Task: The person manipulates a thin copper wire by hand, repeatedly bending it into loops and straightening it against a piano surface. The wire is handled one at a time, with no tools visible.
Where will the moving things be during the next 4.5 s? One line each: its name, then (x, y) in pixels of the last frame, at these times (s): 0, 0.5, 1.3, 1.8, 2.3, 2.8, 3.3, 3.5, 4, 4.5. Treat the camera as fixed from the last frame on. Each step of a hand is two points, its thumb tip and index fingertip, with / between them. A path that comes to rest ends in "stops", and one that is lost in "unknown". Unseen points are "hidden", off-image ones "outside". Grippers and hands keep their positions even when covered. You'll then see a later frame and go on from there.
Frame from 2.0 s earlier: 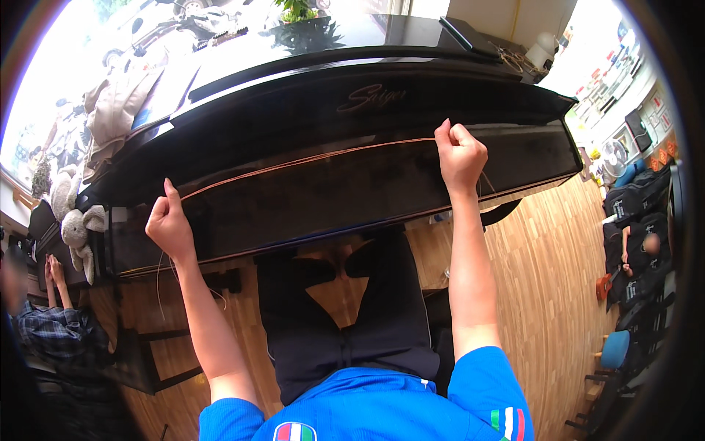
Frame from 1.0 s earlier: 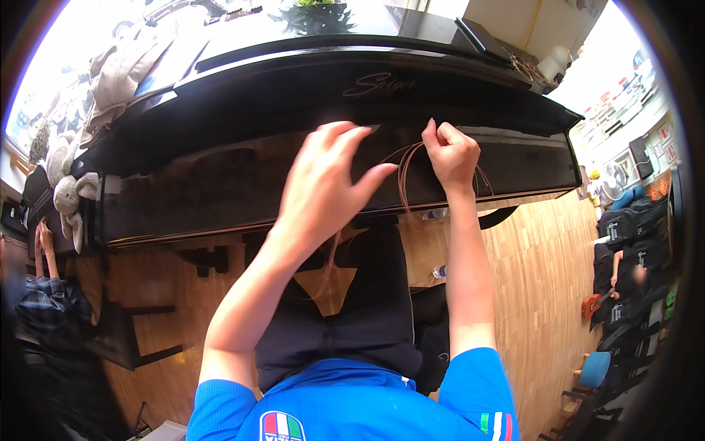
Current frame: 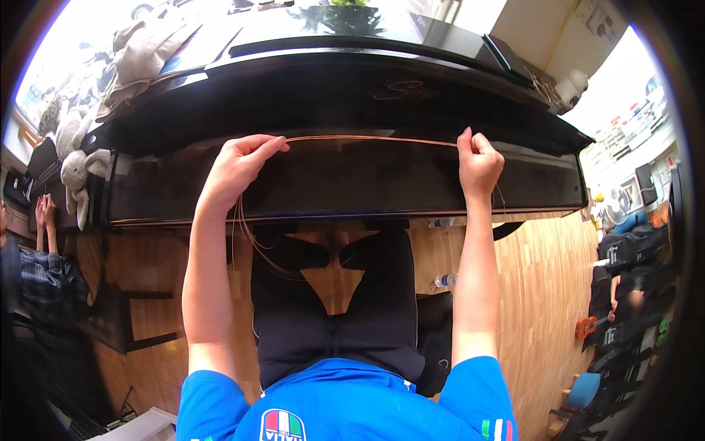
bundle of thin copper wires: (314, 137) (233, 108) (145, 82) (155, 72) (179, 86) (198, 82) (212, 86) (211, 82) (214, 82) (213, 87)
left hand: (281, 140)/(284, 149) (169, 142)/(181, 137) (106, 136)/(113, 115) (142, 84)/(144, 83) (172, 87)/(172, 92) (194, 86)/(192, 87) (210, 88)/(206, 82) (206, 86)/(200, 83) (238, 25)/(229, 25) (227, 22)/(223, 24)
right hand: (467, 129)/(473, 154) (420, 94)/(408, 95) outside outside (304, 1)/(310, 1) outside (251, 16)/(247, 11) (251, 20)/(245, 16) (266, 4)/outside (261, 13)/(252, 6)

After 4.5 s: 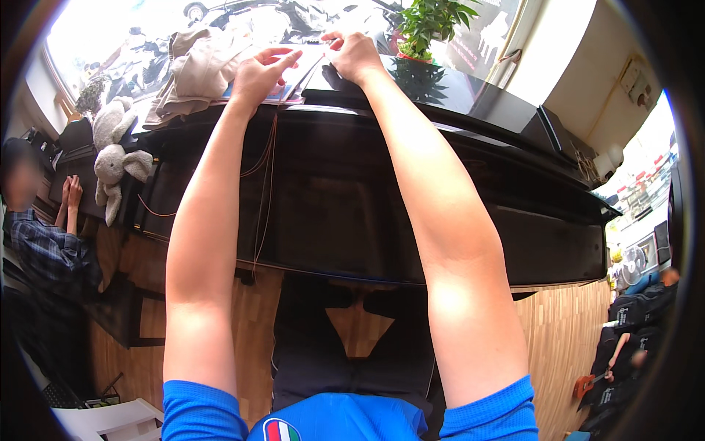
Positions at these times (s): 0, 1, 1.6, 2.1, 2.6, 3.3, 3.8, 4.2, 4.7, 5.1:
left hand: (300, 54)/(293, 54) (294, 56)/(298, 52) (297, 64)/(300, 52) (298, 65)/(299, 55) (310, 67)/(304, 55) (301, 63)/(306, 55) stops
right hand: (333, 50)/(323, 39) (318, 52)/(317, 48) (323, 51)/(318, 48) (321, 53)/(318, 50) (317, 55)/(317, 49) stops

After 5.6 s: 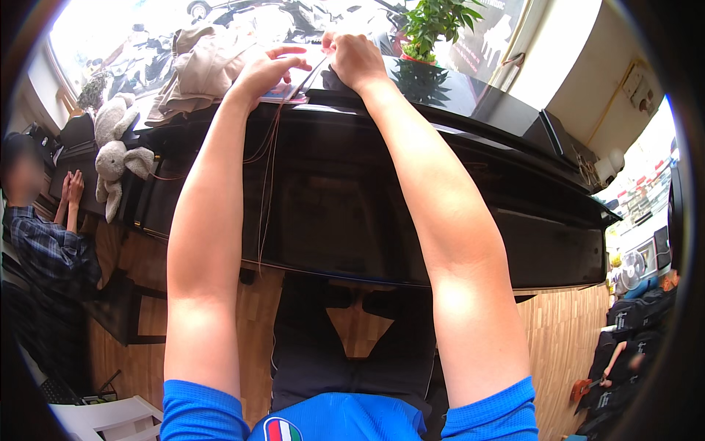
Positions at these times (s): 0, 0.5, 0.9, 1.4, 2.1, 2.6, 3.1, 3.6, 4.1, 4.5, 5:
bundle of thin copper wires: (277, 118) (277, 122) (285, 120) (285, 116) (269, 138) stops
single thin copper wire: hidden hidden hidden (615, 75) (617, 299) (544, 343) (365, 407) (370, 386) (341, 424) (389, 392) (433, 314)
left hand: (303, 61)/(307, 53) (314, 66)/(313, 61) (316, 65)/(312, 57) (324, 63)/(313, 54) (220, 6)/(250, 15) (584, 292)/(520, 338) (252, 407)/(232, 411) (276, 404)/(278, 394) (315, 421)/(316, 427) (351, 389)/(348, 405) (387, 346)/(392, 359)
right hand: (329, 45)/(328, 44) (352, 23)/(351, 25) outside unknown

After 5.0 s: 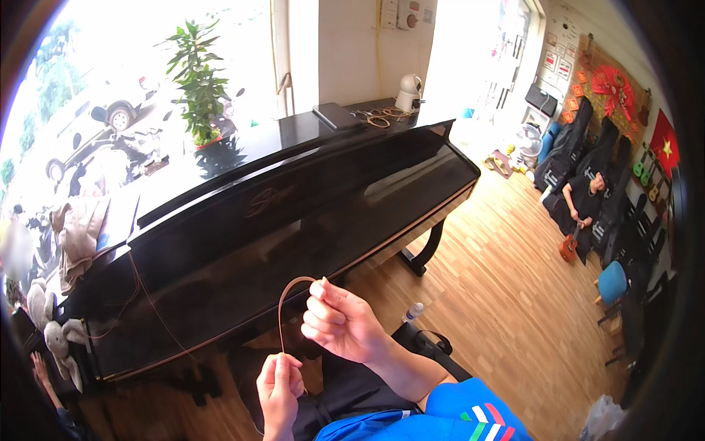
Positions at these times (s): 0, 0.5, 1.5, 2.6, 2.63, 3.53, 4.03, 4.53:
single thin copper wire: (280, 314) (285, 347) (315, 346) (330, 325) (333, 323) (343, 361) (335, 329) (296, 318)
left hand: (282, 358)/(297, 366) (313, 364)/(325, 373) (296, 340)/(319, 353) (346, 366)/(350, 363) (347, 366)/(351, 364) (326, 361)/(333, 356) (334, 369)/(332, 366) (284, 313)/(296, 319)
right hand: (327, 284)/(318, 302) (300, 362)/(305, 358) (339, 314)/(339, 332) (333, 345)/(320, 342) (335, 343)/(325, 341) (365, 350)/(363, 364) (333, 344)/(322, 344) (304, 297)/(303, 315)

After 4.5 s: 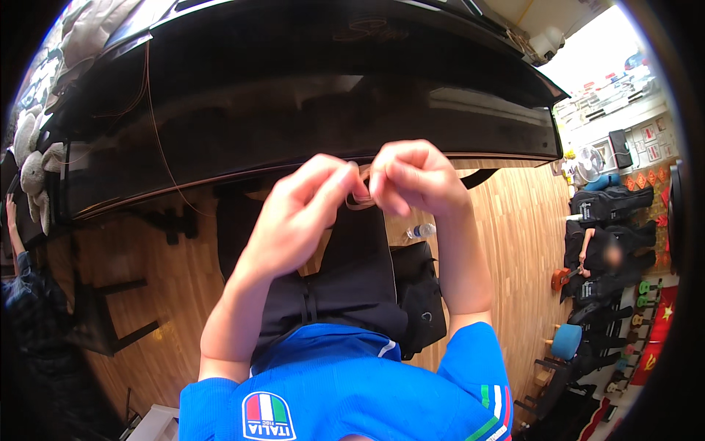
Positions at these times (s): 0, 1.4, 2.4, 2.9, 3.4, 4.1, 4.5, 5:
single thin copper wire: (362, 190) (326, 86) (329, 97) (329, 92) (328, 88) (366, 68) (356, 69) (355, 81)
left hand: (349, 174)/(359, 189) (313, 68)/(310, 94) (316, 69)/(321, 95) (315, 66)/(320, 92) (313, 64)/(318, 90) (329, 85)/(335, 82) (303, 64)/(313, 61) (290, 53)/(310, 54)
right hand: (392, 165)/(374, 189) (342, 92)/(328, 84) (378, 80)/(342, 101) (343, 86)/(339, 79) (346, 81)/(343, 87) (392, 56)/(374, 59) (385, 64)/(367, 66) (376, 71)/(360, 70)

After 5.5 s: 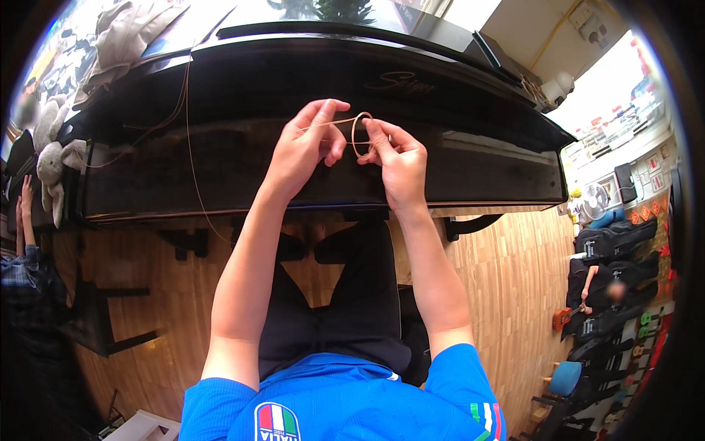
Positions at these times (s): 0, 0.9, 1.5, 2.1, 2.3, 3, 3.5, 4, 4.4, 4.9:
single thin copper wire: (363, 135) (359, 125) (357, 130) (387, 118) (391, 124) (355, 121) (353, 118) (358, 135) (364, 142) (363, 148)
left hand: (330, 104)/(349, 109) (356, 135)/(352, 110) (357, 143)/(337, 98) (360, 193)/(373, 117) (365, 198)/(385, 156) (335, 110)/(353, 114) (331, 107)/(349, 111) (345, 116)/(359, 126) (356, 126)/(366, 133) (359, 128)/(369, 132)
right hand: (372, 124)/(364, 122) (368, 116)/(364, 113) (375, 121)/(372, 116) (409, 119)/(399, 115) (407, 120)/(398, 117) (378, 127)/(364, 120) (391, 182)/(393, 174) (400, 131)/(400, 123) (415, 132)/(407, 125) (385, 150)/(375, 145)

